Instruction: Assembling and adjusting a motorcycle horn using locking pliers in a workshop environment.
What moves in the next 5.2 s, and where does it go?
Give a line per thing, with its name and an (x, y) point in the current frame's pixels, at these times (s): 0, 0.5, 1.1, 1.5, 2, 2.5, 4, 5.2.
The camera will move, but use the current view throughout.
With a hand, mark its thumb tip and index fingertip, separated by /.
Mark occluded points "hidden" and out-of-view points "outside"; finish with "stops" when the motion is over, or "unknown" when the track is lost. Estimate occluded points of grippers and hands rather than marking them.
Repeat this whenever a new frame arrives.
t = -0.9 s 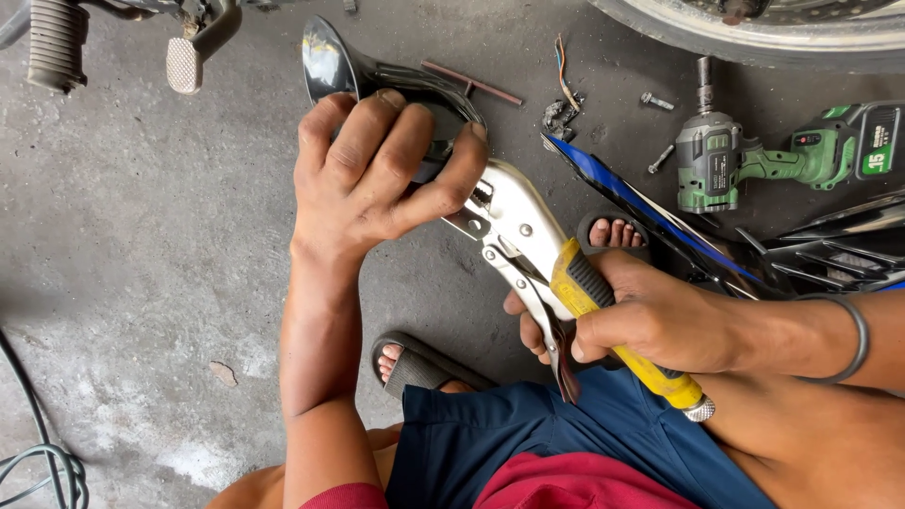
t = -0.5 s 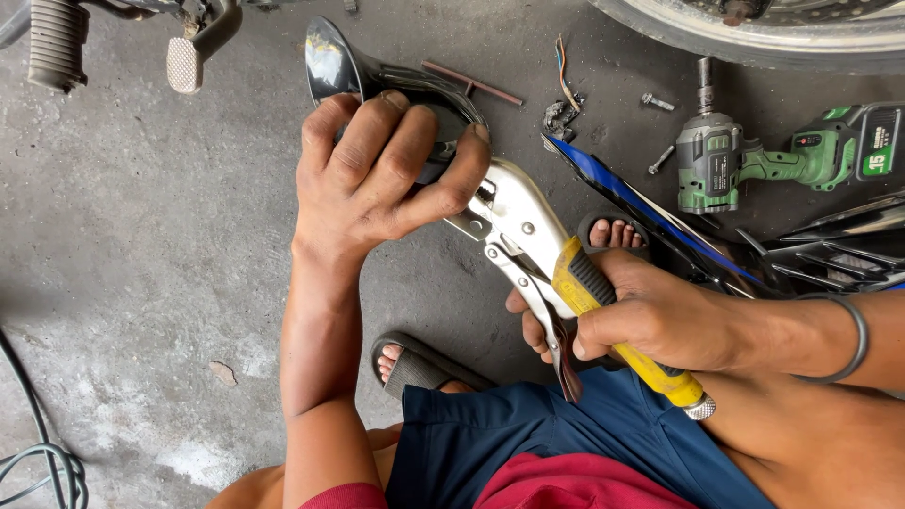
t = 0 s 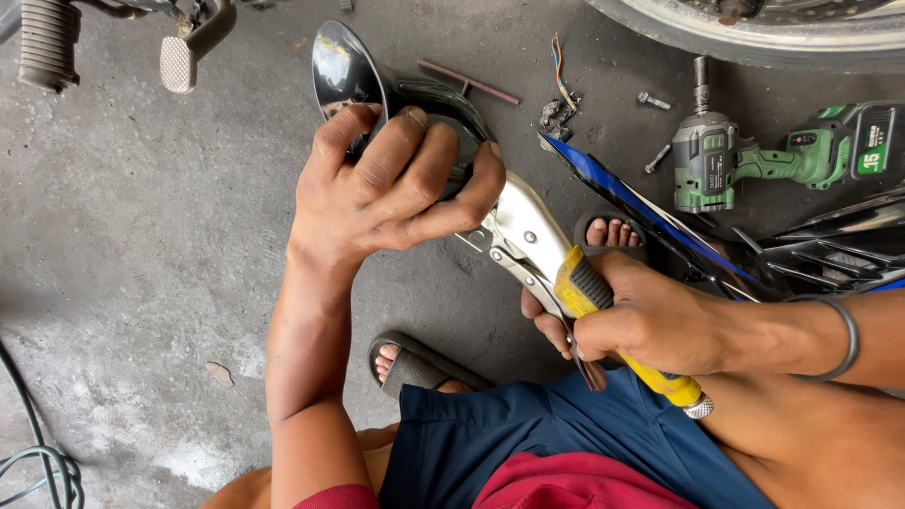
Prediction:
black and red motorcycle horn: (407, 122) (396, 125) (398, 140) (406, 146) (403, 162) (394, 161) (434, 134) (421, 120)
locking pliers with yellow handle: (571, 283) (567, 282) (566, 280) (566, 284) (572, 298) (572, 302) (555, 273) (546, 257)
left hand: (466, 145)/(491, 157) (437, 113)/(446, 129) (412, 147)/(387, 107) (416, 158)/(398, 113) (417, 167)/(412, 143) (415, 169)/(408, 139) (423, 132)/(461, 143) (434, 110)/(453, 117)
right hand: (588, 351)/(536, 325) (587, 351)/(517, 317) (591, 351)/(509, 325) (601, 352)/(520, 338) (598, 369)/(529, 345) (602, 371)/(530, 346) (571, 336)/(528, 323) (556, 295)/(525, 285)

